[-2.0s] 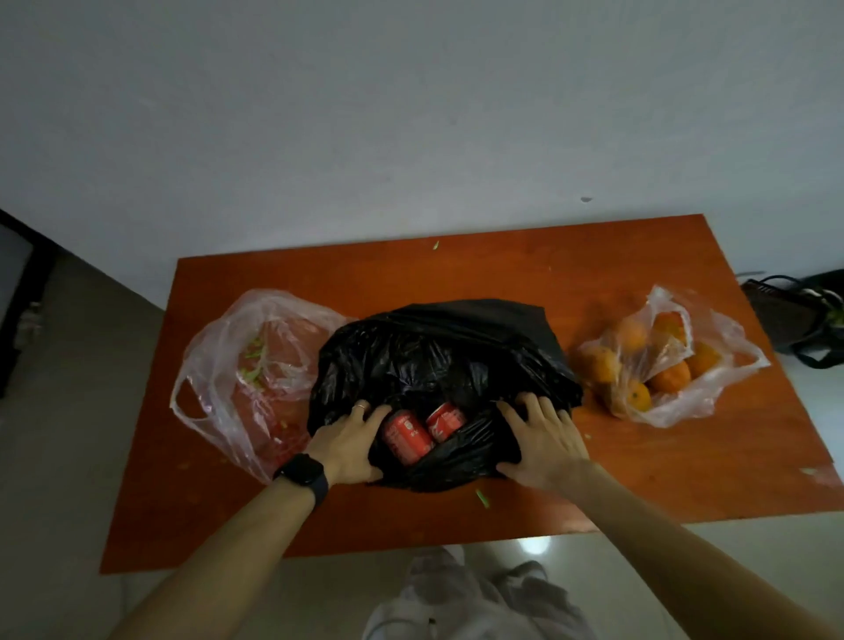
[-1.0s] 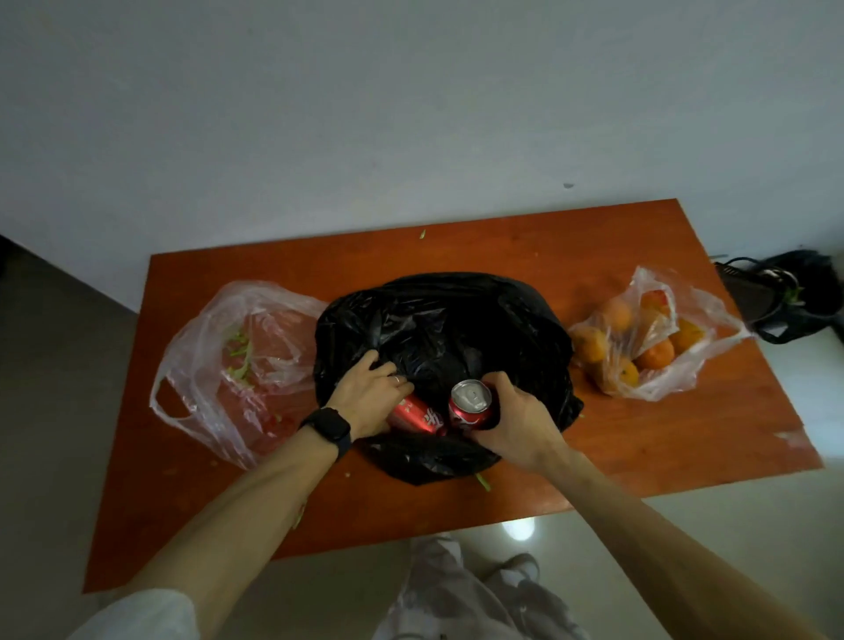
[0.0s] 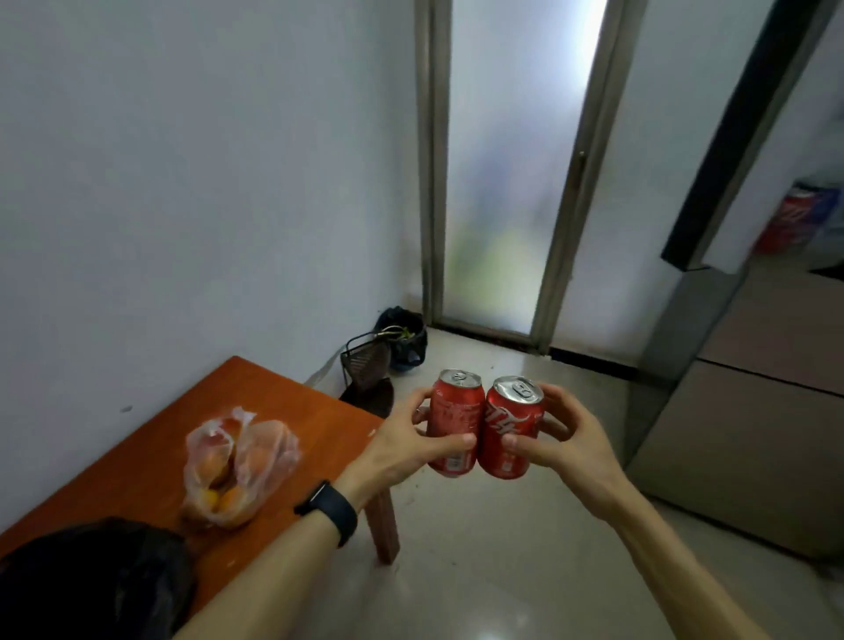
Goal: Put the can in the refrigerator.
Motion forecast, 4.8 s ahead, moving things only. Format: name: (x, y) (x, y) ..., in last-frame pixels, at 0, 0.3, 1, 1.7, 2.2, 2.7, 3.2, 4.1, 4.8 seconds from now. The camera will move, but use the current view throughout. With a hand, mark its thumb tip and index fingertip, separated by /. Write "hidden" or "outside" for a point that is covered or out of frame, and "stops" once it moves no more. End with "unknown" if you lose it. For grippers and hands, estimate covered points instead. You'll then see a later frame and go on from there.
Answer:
red cola can: (455, 422) (631, 337) outside outside outside outside outside outside outside
red cola can: (509, 428) (711, 351) outside outside outside outside outside outside outside
left hand: (461, 445)/(441, 395) (643, 364)/(624, 319) outside outside outside outside outside outside outside
right hand: (491, 447)/(510, 386) (691, 372)/(714, 315) outside outside outside outside outside outside outside

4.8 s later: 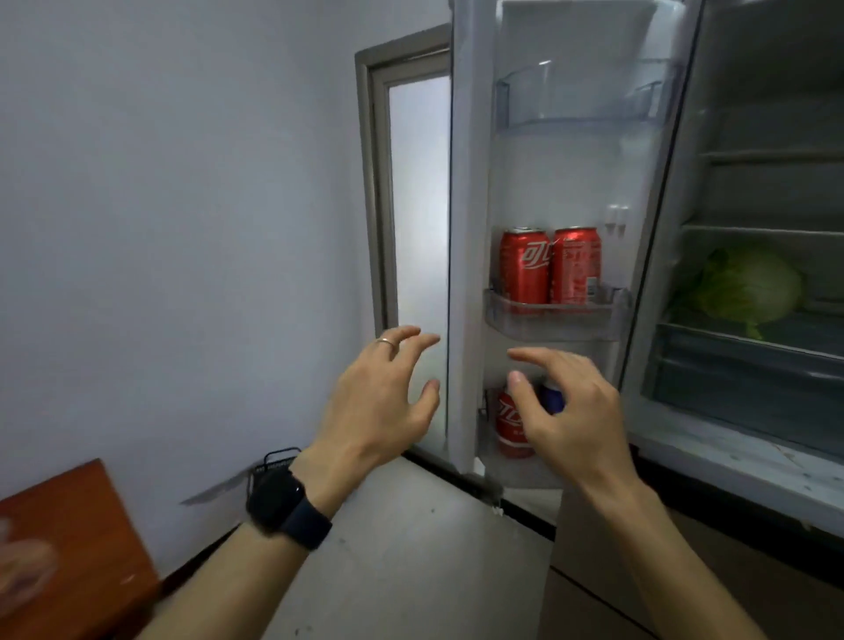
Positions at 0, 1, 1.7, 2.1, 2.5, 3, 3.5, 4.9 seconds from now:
left hand: (444, 370)/(444, 321) outside outside outside outside outside outside outside
right hand: (521, 370)/(519, 341) outside outside outside outside outside outside outside

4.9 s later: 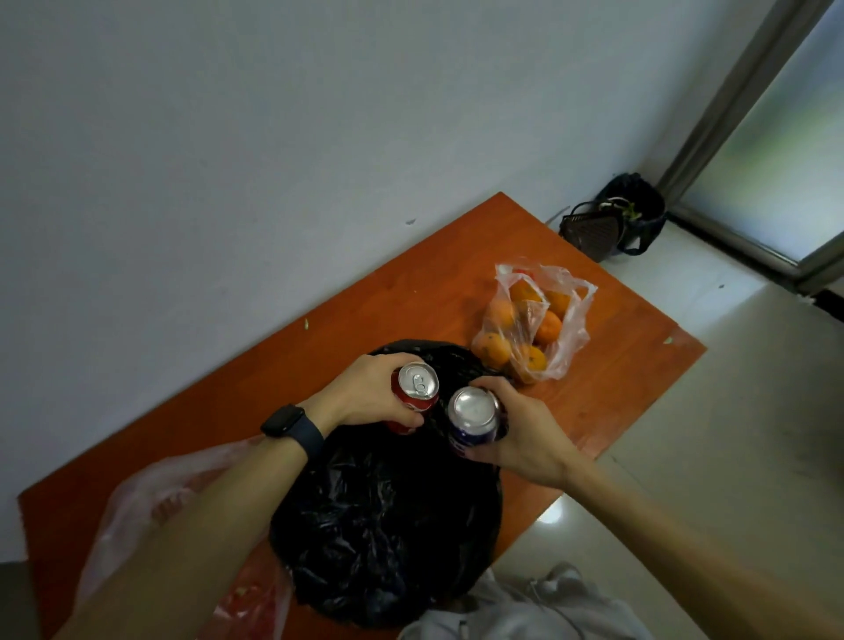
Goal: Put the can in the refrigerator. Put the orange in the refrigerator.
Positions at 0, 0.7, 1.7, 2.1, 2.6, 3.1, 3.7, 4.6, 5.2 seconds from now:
red cola can: (413, 395) (837, 418) hidden hidden hidden hidden hidden hidden hidden
blue Pepsi can: (472, 417) outside hidden hidden hidden hidden hidden hidden hidden
left hand: (423, 424)/(429, 372) outside unknown
right hand: (462, 455)/(467, 387) outside unknown

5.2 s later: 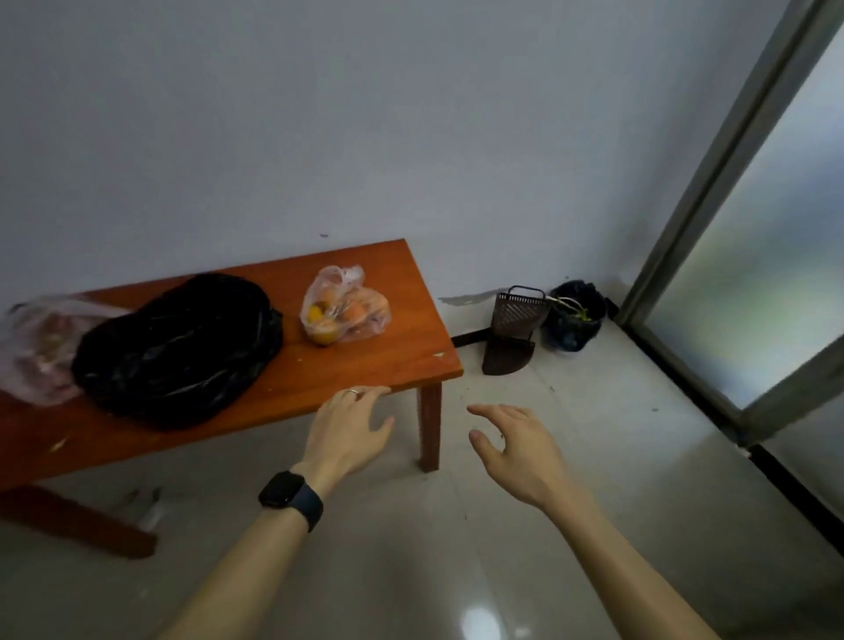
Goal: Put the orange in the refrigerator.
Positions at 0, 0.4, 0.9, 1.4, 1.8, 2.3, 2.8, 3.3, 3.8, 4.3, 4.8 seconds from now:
small orange: hidden hidden (331, 299) (331, 299) (331, 299) (333, 297) (328, 271) (377, 232) (580, 360) outside hidden
large orange: hidden hidden hidden (351, 291) (351, 291) (350, 288) (352, 285) (397, 250) (626, 448) hidden hidden
clear plastic bag of oranges: (343, 307) (343, 307) (341, 290) (340, 307) (341, 313) (335, 309) (335, 309) (335, 309) hidden hidden hidden
left hand: (400, 412)/(393, 381) (315, 395)/(311, 375) (313, 305)/(322, 299) (308, 292)/(317, 290) (310, 293)/(322, 285) (331, 301)/(334, 286) (328, 272)/(329, 265) (378, 240)/(379, 223) (576, 377)/(601, 353) outside unknown
right hand: (477, 425)/(473, 401) (388, 389)/(384, 374) (337, 292)/(332, 279) (342, 279)/(357, 280) (372, 292)/(377, 287) (348, 293)/(357, 285) (337, 288)/(357, 280) (378, 253)/(404, 238) (577, 432)/(652, 416) unknown

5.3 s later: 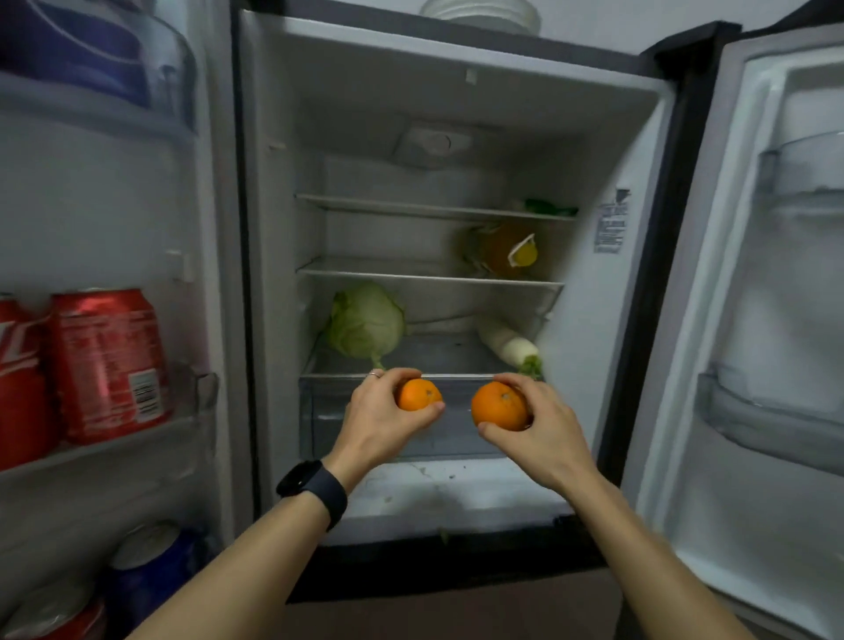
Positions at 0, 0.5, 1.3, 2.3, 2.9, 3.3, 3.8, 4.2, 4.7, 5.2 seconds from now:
small orange: (419, 396) (433, 346) (429, 347) (428, 354) (428, 354) (428, 354) (428, 354) (430, 348) (426, 349) (381, 421)
large orange: (500, 406) (476, 347) (463, 355) (463, 355) (463, 355) (463, 355) (463, 355) (462, 353) (461, 354) (418, 414)
clear refrigerator drawer: (442, 422) (442, 422) (442, 422) (433, 433) (450, 484) stops
left hand: (443, 406)/(420, 373) (448, 347)/(427, 335) (431, 349)/(420, 332) (380, 391)/(388, 398) (390, 446)/(403, 457) (419, 483)/(415, 479) (451, 368)/(444, 363) (440, 355)/(420, 333) (439, 361)/(421, 337) (391, 426)/(379, 409)
right hand: (481, 428)/(496, 377) (467, 357)/(484, 329) (464, 358)/(485, 339) (474, 394)/(465, 398) (508, 441)/(490, 449) (507, 457)/(499, 462) (497, 372)/(496, 364) (461, 351)/(478, 332) (447, 357)/(471, 343) (415, 416)/(422, 395)

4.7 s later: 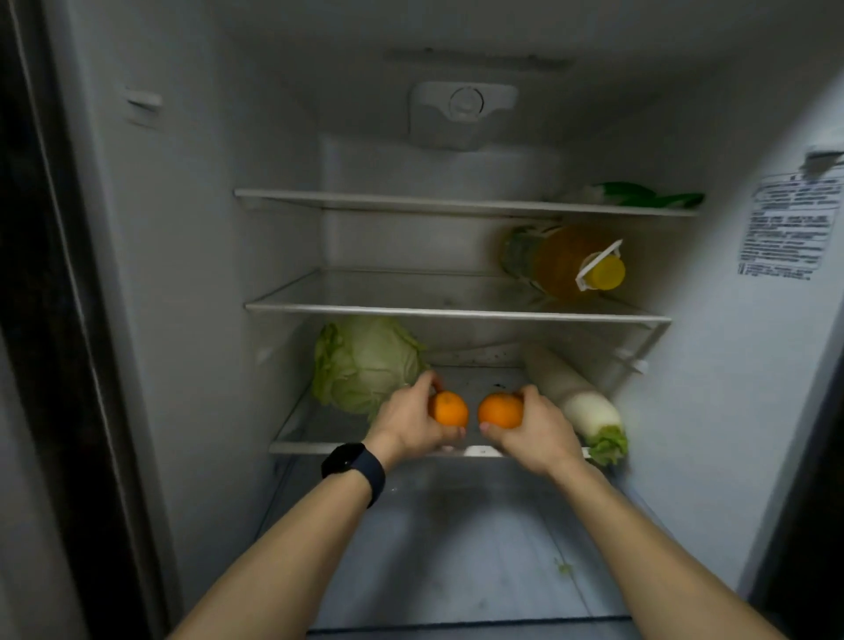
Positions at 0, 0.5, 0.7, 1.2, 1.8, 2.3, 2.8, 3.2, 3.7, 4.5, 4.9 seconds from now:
small orange: (447, 410) (374, 528) (350, 532) (349, 520) (344, 534) (344, 534) hidden hidden hidden hidden hidden
large orange: (501, 412) (432, 517) (414, 535) (397, 514) (405, 527) (405, 527) hidden hidden hidden hidden hidden
left hand: (465, 431)/(442, 390) (387, 543)/(376, 500) (363, 557)/(351, 512) (357, 549)/(347, 504) (375, 510)/(360, 464) outside unknown
right hand: (479, 423)/(516, 397) (423, 534)/(438, 487) (405, 555)/(420, 521) (386, 539)/(400, 486) (425, 517)/(424, 493) outside unknown

